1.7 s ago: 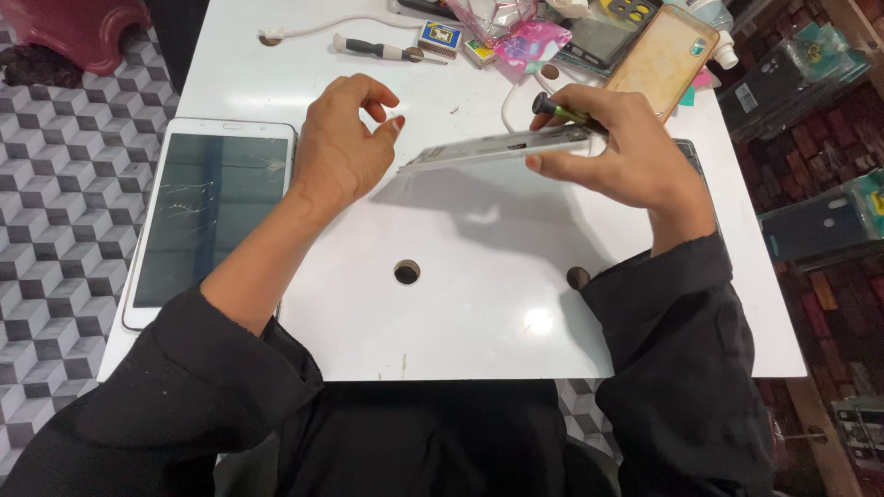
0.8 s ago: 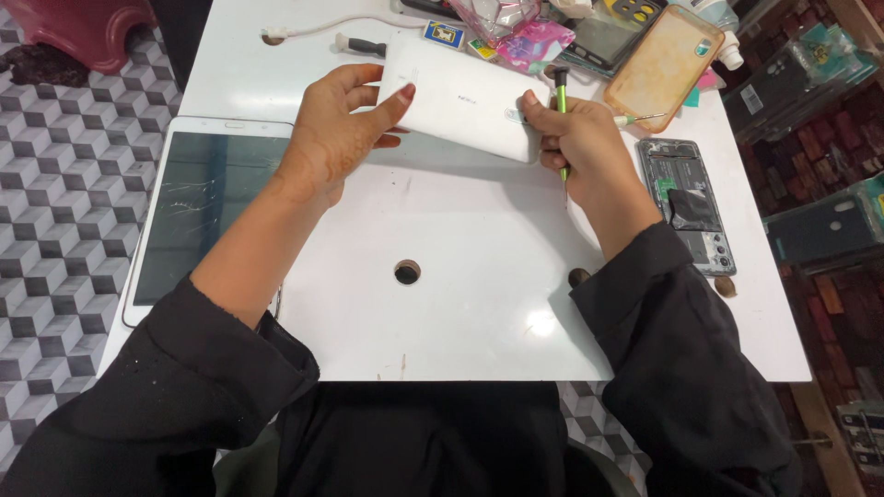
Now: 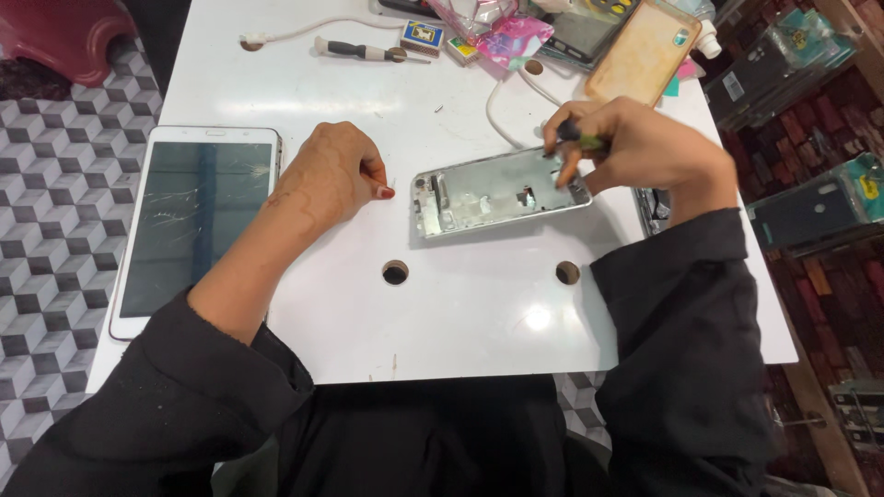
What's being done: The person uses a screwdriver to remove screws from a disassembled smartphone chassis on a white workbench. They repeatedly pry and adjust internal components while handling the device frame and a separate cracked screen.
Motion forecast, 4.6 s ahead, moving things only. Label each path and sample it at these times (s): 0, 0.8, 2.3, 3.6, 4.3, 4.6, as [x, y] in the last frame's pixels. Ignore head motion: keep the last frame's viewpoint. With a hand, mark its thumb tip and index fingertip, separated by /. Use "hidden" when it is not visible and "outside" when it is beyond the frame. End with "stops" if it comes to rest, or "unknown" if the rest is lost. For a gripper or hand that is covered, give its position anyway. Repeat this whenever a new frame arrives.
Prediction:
white disassembled smartphone chassis: [501, 192] [470, 203] [457, 243] [452, 242] stops
black and green screwdriver: [588, 141] [518, 166] [479, 145] [488, 134] [467, 200] [465, 200]
left hand: [389, 193]/[376, 192] [369, 191]/[362, 198] [423, 137]/[433, 157] [437, 255]/[428, 202] [427, 259]/[423, 208] [425, 266]/[423, 208]
right hand: [583, 198]/[561, 177] [492, 216]/[477, 164] [428, 154]/[431, 138] [457, 140]/[459, 135] [454, 224]/[447, 214] [449, 228]/[447, 215]

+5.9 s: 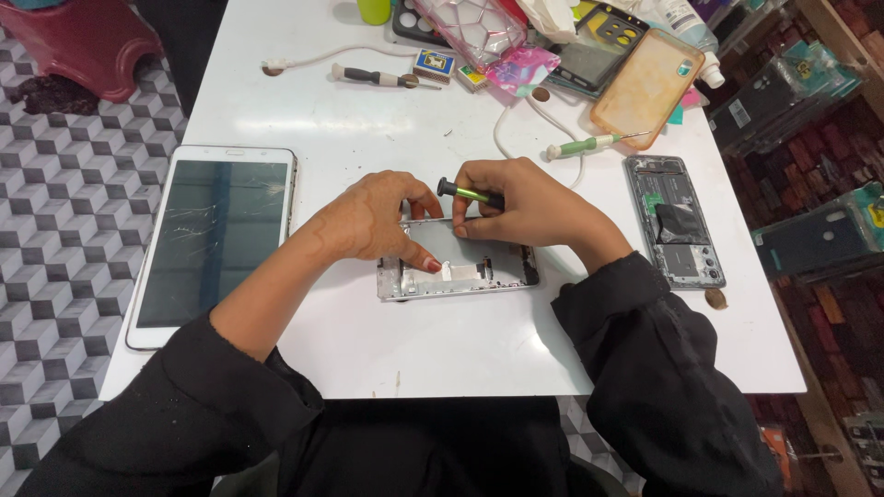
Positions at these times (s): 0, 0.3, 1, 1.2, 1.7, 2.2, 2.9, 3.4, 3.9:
black and green screwdriver: [474, 195] [477, 195] [470, 208] [459, 199] [446, 193] [475, 132] [454, 164] stops
left hand: [434, 279]/[433, 222] [434, 279]/[433, 223] [436, 279]/[426, 224] [437, 279]/[419, 224] [432, 279]/[403, 227] [412, 223]/[410, 218] stops
right hand: [462, 235]/[463, 220] [464, 226]/[463, 213] [467, 231]/[454, 217] [449, 225]/[449, 211] [424, 220]/[436, 201] [466, 140]/[453, 151] [461, 154]/[483, 121] stops

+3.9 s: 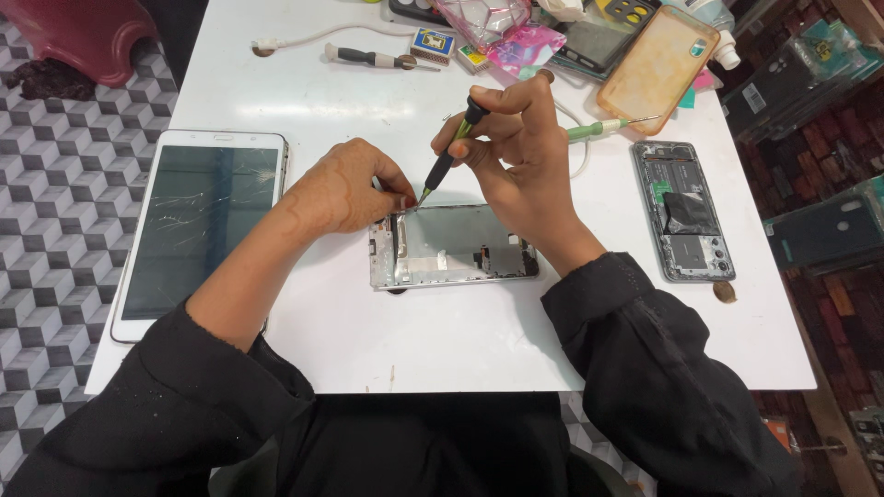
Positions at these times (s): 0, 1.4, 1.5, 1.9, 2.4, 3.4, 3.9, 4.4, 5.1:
black and green screwdriver: [452, 149] [447, 155] [446, 155] [427, 179] [425, 183] [435, 172] stops
right hand: [462, 140]/[482, 104] [457, 144]/[477, 110] [457, 144]/[474, 110] [438, 171]/[441, 154] [437, 180]/[431, 158] [446, 161]/[451, 137] stops

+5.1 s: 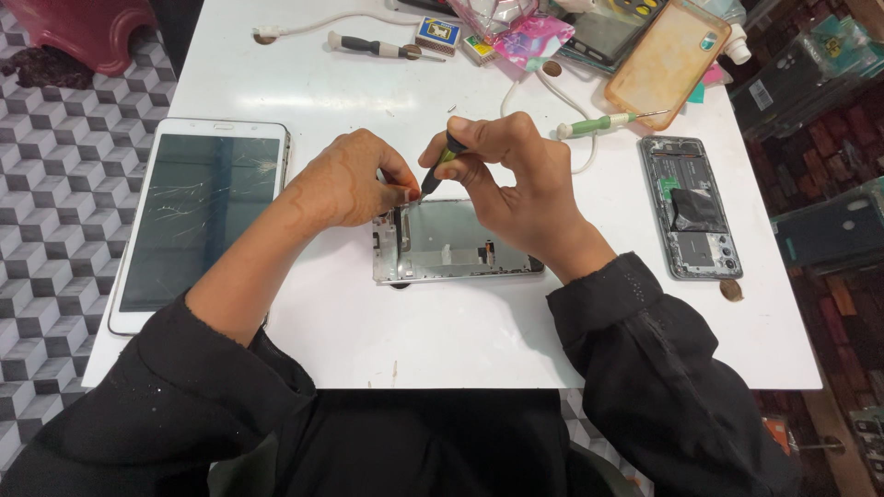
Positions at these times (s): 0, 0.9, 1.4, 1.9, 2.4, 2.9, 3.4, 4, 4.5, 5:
black and green screwdriver: [441, 164] [446, 163] [464, 136] [472, 135] [470, 134] [472, 132] [472, 131] [464, 138] stops
right hand: [450, 157]/[461, 133] [454, 149]/[466, 127] [470, 116]/[507, 89] [482, 109]/[517, 87] [476, 109]/[515, 85] [479, 109]/[516, 82] [479, 109]/[515, 83] [471, 118]/[512, 92] [469, 123]/[508, 97] [471, 123]/[509, 99]

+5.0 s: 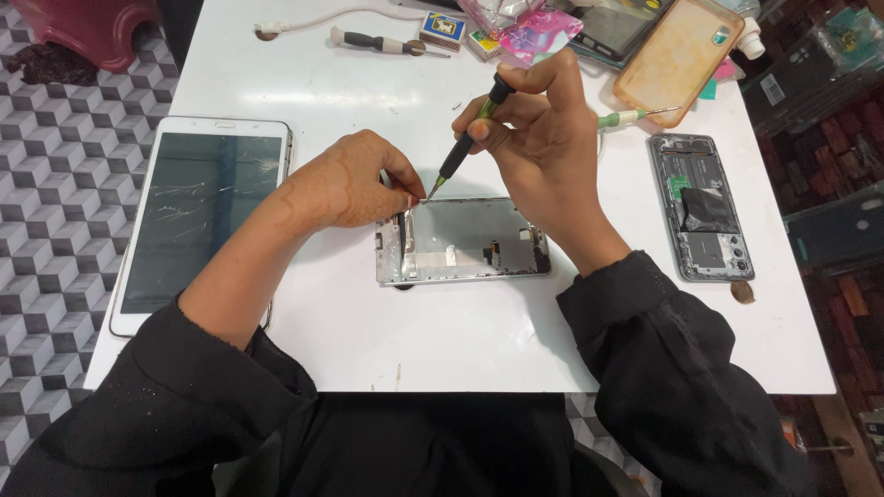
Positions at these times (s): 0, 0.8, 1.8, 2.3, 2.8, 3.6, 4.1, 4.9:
white disassembled smartphone chassis: [463, 242] [461, 242] [461, 241] [457, 241] [457, 241] [448, 220] stops
black and green screwdriver: [467, 137] [466, 139] [465, 139] [488, 116] [459, 132] [470, 148] [494, 144] [499, 179]
left hand: [407, 202]/[415, 199] [409, 202]/[417, 198] [407, 201]/[417, 198] [307, 130]/[315, 127] [343, 140]/[352, 139] [367, 143]/[369, 128] [441, 117]/[432, 140] [448, 183]/[436, 193]
right hand: [477, 120]/[516, 95] [477, 120]/[515, 93] [478, 122]/[517, 100] [489, 99]/[519, 72] [447, 143]/[437, 86] [441, 176]/[440, 132] [440, 142]/[454, 127] [454, 179]/[448, 174]

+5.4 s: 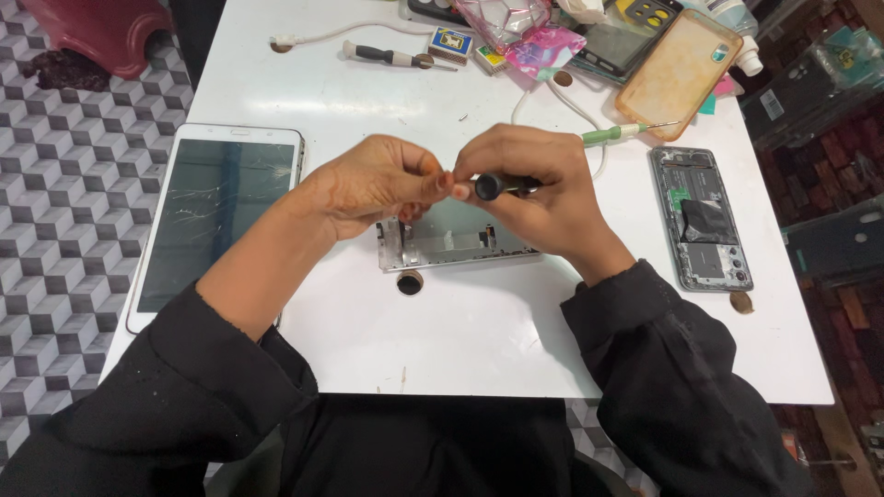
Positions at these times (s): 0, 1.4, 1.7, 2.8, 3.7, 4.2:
white disassembled smartphone chassis: [460, 233] [474, 161] [473, 153] [468, 157] stops
black and green screwdriver: [506, 186] [552, 135] [540, 146] [548, 143] [478, 199] [478, 199]
left hand: [455, 183]/[435, 197] [440, 203]/[425, 125] [437, 175]/[415, 106] [432, 170]/[419, 120] stops
right hand: [458, 187]/[461, 181] [503, 145]/[501, 140] [494, 159]/[493, 154] [502, 154]/[498, 147] [468, 209]/[446, 196] [469, 210]/[443, 196]

